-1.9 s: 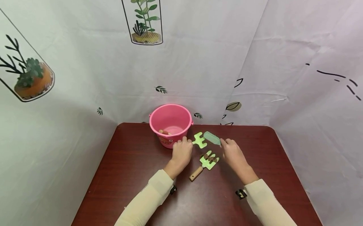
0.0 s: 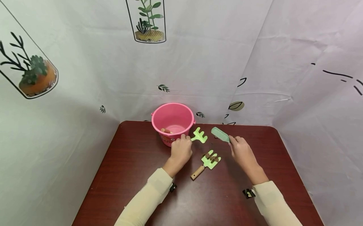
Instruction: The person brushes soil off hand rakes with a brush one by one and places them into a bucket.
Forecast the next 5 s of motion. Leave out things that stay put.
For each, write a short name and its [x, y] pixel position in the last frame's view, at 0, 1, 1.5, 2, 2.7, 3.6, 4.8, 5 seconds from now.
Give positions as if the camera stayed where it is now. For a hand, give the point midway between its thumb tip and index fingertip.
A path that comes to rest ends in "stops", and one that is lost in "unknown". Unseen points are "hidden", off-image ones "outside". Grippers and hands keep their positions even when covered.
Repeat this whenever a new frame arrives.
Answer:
grey-green scrub brush: [226, 138] [228, 137] [224, 137] [218, 138] [222, 139] [221, 138] [226, 138] [219, 138]
left hand: [185, 144] [190, 145] [193, 147] stops
right hand: [229, 141] [230, 140] [225, 140] [219, 143] [224, 142] [223, 141] [228, 141] [221, 141]

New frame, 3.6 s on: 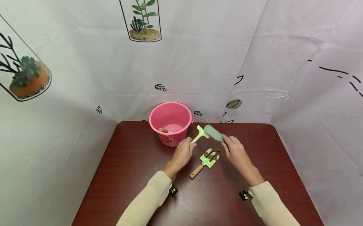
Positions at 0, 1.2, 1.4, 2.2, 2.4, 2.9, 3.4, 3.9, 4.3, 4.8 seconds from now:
grey-green scrub brush: [219, 137] [224, 136] [217, 136] [224, 137] [219, 137] [218, 140] [230, 140] [234, 141] stops
small green hand rake with bent tines: [195, 141] [194, 142] [194, 142] [196, 142] [196, 141] [194, 141] [192, 139] [186, 132] [177, 125] [168, 118]
left hand: [192, 144] [191, 145] [192, 146] [192, 145] [193, 145] [192, 144] [189, 142] [182, 136] [173, 128] [163, 122]
right hand: [221, 140] [226, 140] [219, 139] [225, 139] [221, 140] [220, 144] [232, 144] [237, 145] stops

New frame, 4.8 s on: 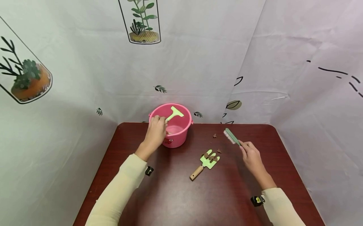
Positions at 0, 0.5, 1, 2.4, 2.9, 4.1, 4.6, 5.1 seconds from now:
small green hand rake with bent tines: [168, 119] [170, 119] [174, 122] [174, 131] stops
left hand: [163, 123] [164, 124] [166, 124] [168, 130] [169, 124] [195, 139] [199, 158] [198, 173]

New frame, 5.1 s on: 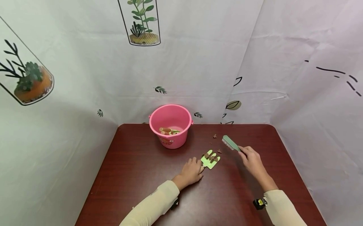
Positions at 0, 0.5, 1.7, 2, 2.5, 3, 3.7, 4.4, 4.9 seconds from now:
grey-green scrub brush: [235, 146] [235, 147] [235, 147] [234, 146] [229, 144] [219, 142] [220, 138] [227, 136] [224, 137]
green three-prong hand fork with wooden handle: [204, 166] [203, 165] [202, 157] [200, 151] [200, 143] [200, 139] stops
left hand: [199, 173] [195, 170] [195, 160] [193, 154] [193, 146] stops
right hand: [238, 150] [238, 151] [238, 151] [237, 150] [230, 148] [221, 145] [222, 140] [229, 138] [225, 140]

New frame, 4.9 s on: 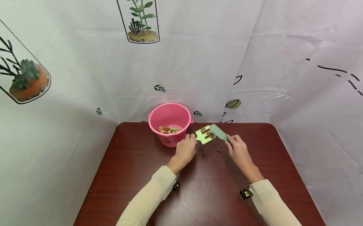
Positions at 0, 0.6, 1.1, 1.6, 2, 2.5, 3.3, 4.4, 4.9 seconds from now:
grey-green scrub brush: [223, 136] [216, 140] [219, 138] [224, 136] [228, 135] [216, 141] [218, 140] [226, 137] [218, 138]
right hand: [225, 139] [217, 143] [221, 141] [225, 138] [230, 137] [217, 144] [219, 143] [228, 140] [219, 141]

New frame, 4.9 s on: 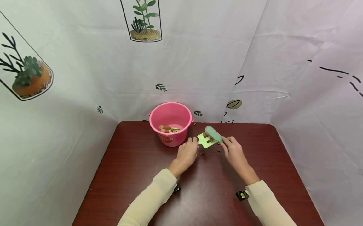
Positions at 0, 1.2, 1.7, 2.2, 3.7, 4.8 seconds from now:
grey-green scrub brush: [218, 138] [222, 137] [228, 135] [216, 139] [220, 138] [219, 140]
right hand: [220, 140] [224, 140] [230, 137] [218, 142] [222, 141] [222, 142]

